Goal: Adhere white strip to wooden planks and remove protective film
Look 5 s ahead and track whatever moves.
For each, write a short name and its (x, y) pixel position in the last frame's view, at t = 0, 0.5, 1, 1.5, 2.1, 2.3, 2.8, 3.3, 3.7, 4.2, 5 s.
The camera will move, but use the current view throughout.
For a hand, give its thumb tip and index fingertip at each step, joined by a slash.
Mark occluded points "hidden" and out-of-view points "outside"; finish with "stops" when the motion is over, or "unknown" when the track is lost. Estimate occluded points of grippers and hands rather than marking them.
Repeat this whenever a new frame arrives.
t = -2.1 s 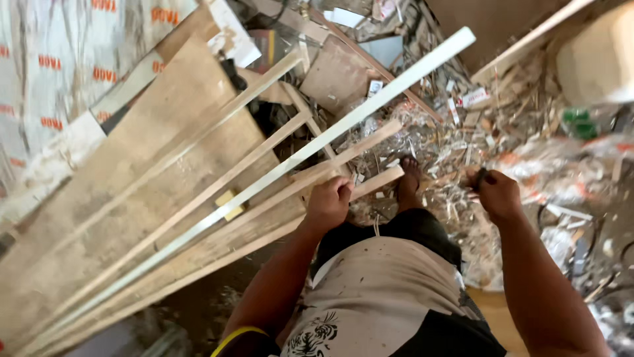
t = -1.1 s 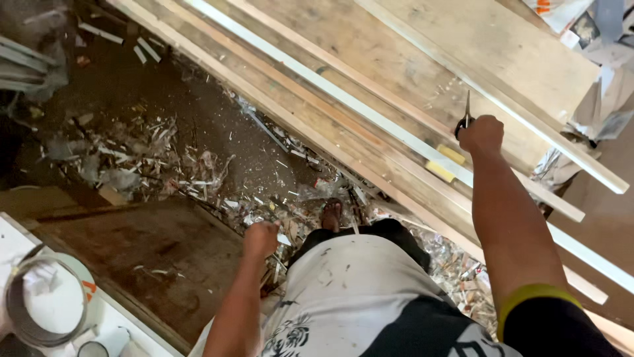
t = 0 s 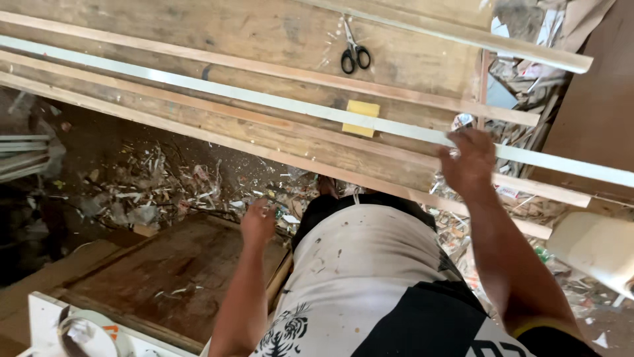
long white-faced wooden strip: (277, 102) (277, 102) (277, 102) (274, 103) (280, 103) (276, 102) (274, 104) (265, 102) (265, 102) (267, 106) (266, 108)
clear protective film: hidden hidden hidden hidden hidden hidden hidden (309, 92) (309, 109) (312, 124) (316, 116)
left hand: (270, 202)/(264, 200) (277, 171)/(274, 169) (291, 130)/(289, 127) (342, 136)/(340, 113) (350, 130)/(342, 112) (337, 115)/(335, 113) (159, 78)/(167, 86) (207, 157)/(209, 156) (243, 127)/(246, 116) (309, 122)/(312, 121) (306, 126)/(309, 118)
right hand: (436, 150)/(448, 136) (375, 125)/(375, 122) (369, 126)/(371, 125) (352, 125)/(353, 129) (359, 124)/(353, 121) (361, 125)/(358, 122) (332, 132)/(340, 114) (308, 104)/(313, 108) (308, 111)/(313, 110) (305, 127)/(310, 118) (316, 127)/(322, 130)

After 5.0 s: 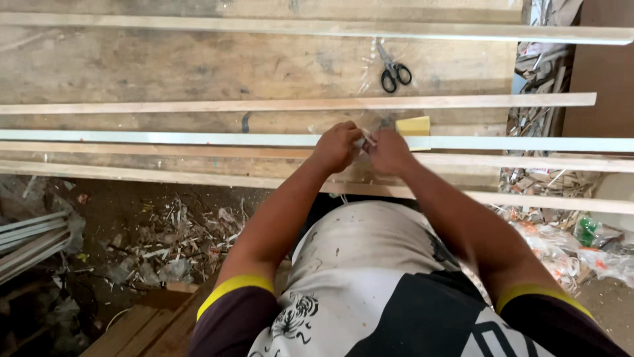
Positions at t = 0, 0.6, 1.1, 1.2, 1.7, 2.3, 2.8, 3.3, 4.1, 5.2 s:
small yellow block: (414, 130) (414, 130) (414, 130) (414, 130) (414, 130) (408, 123) (459, 138) (396, 278) outside hidden
long white-faced wooden strip: (302, 140) (295, 138) (296, 139) (297, 140) (299, 141) (297, 143) (317, 142) (310, 142) (379, 124) (379, 124)
clear protective film: (366, 138) (343, 135) (335, 132) (334, 134) (343, 135) (322, 143) (309, 137) hidden hidden hidden
left hand: (357, 150)/(358, 141) (340, 141)/(337, 145) (340, 143)/(337, 140) (340, 143)/(340, 139) (346, 139)/(338, 140) (329, 141)/(327, 143) (310, 136)/(309, 138) (291, 137)/(293, 143) (255, 122)/(266, 128) (216, 149)/(207, 153)
right hand: (368, 148)/(374, 150) (350, 153)/(360, 142) (358, 137)/(359, 137) (364, 142)/(363, 140) (354, 131)/(358, 135) (390, 125)/(424, 113) (475, 120)/(487, 113) (416, 279)/(410, 262) outside outside

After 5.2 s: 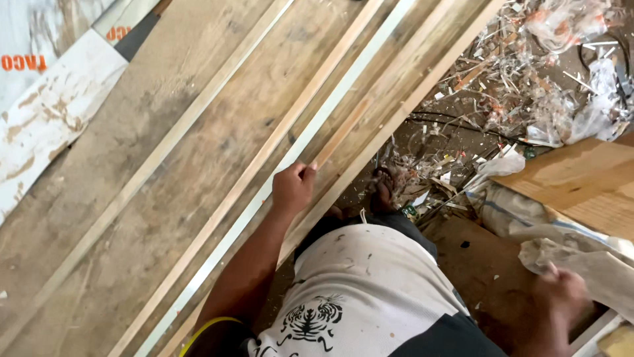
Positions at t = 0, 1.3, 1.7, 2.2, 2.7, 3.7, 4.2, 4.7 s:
left hand: (317, 166)/(310, 181) (287, 179)/(262, 176) (286, 179)/(262, 177) (286, 180)/(262, 179) (285, 179)/(261, 177) (320, 112)/(318, 117) (321, 118)/(318, 118) (322, 117)/(318, 117)
right hand: (548, 267)/(551, 287) (334, 114)/(332, 109) (329, 109)/(330, 111) (331, 111)/(329, 104) (334, 112)/(336, 112) (330, 93)/(325, 89) (325, 105)/(321, 106) (324, 108)/(326, 107)

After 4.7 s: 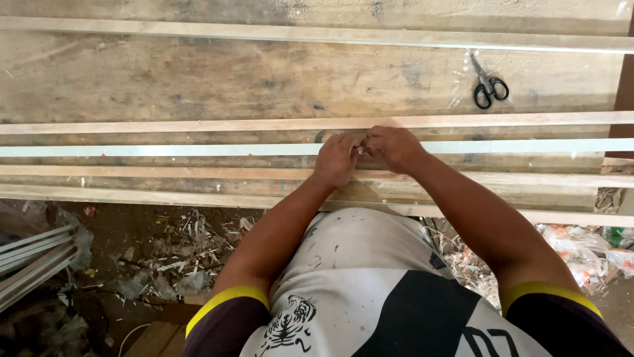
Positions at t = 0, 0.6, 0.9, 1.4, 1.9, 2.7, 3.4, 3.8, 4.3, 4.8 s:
left hand: (358, 152)/(356, 149) (364, 153)/(358, 144) (360, 149)/(361, 148) (358, 151)/(359, 148) (356, 150)/(356, 150) (355, 158)/(359, 155) (358, 158)/(357, 157) (357, 156)/(356, 151) (345, 151)/(340, 148) (343, 147)/(337, 153)
right hand: (367, 149)/(370, 149) (367, 148)/(369, 143) (370, 144)/(370, 143) (371, 145)/(375, 144) (382, 148)/(381, 143) (380, 140)/(387, 139) (378, 150)/(383, 140) stops

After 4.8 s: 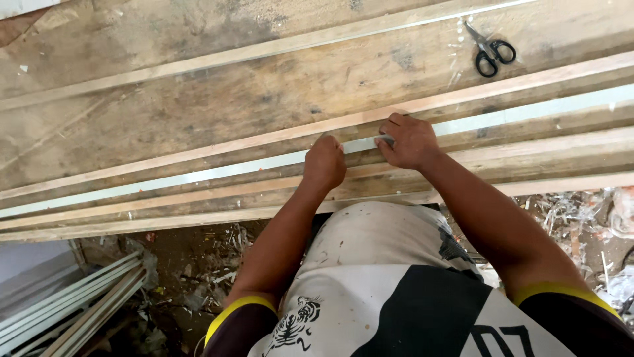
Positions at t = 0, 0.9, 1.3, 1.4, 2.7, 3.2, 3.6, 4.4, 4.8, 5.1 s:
long white-faced wooden strip: (300, 158) (293, 158) (289, 159) (288, 161) (276, 162) (271, 163) (334, 115) stops
white-faced wooden strip with small orange marks: (290, 181) (290, 181) (290, 181) (290, 181) (290, 181) (290, 181) (290, 181) (208, 220) (336, 144) (336, 144)
white-faced wooden strip with orange lettering: (269, 212) (269, 212) (269, 212) (269, 212) (269, 212) (269, 212) (269, 212) (208, 242) (228, 227) (241, 221)
left hand: (341, 147)/(337, 154) (340, 144)/(337, 148) (337, 147)/(331, 152) (335, 148)/(332, 153) (221, 176)/(226, 194) (230, 270)/(239, 280) (206, 274)/(219, 282) (237, 231)/(219, 215) (229, 230)/(225, 210) (219, 214)/(222, 212)
right hand: (378, 142)/(384, 133) (335, 131)/(337, 128) (350, 146)/(353, 150) (344, 143)/(350, 149) (337, 161)/(334, 146) (320, 154)/(324, 151) (310, 189)/(323, 175) (315, 202)/(327, 176) (316, 211)/(318, 182) (331, 212)/(342, 200)

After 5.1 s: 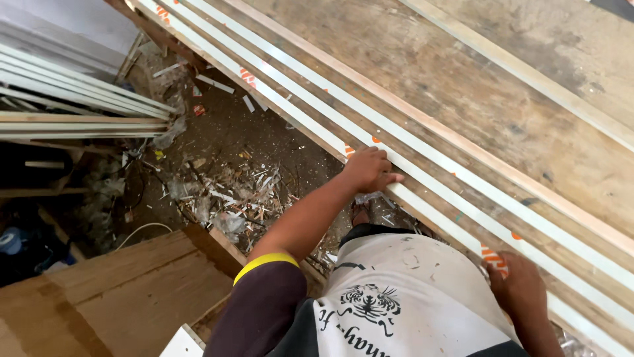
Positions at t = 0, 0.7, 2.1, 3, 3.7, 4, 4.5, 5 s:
white-faced wooden strip with small orange marks: (421, 176) (421, 176) (421, 176) (421, 176) (421, 176) (421, 176) outside outside
white-faced wooden strip with orange lettering: (411, 198) (450, 224) (556, 313) outside outside outside outside outside
left hand: (401, 177)/(386, 174) (395, 189)/(391, 171) (527, 300)/(542, 275) outside outside outside outside outside
right hand: (488, 262)/(496, 259) (519, 296)/(561, 291) outside outside outside outside outside outside

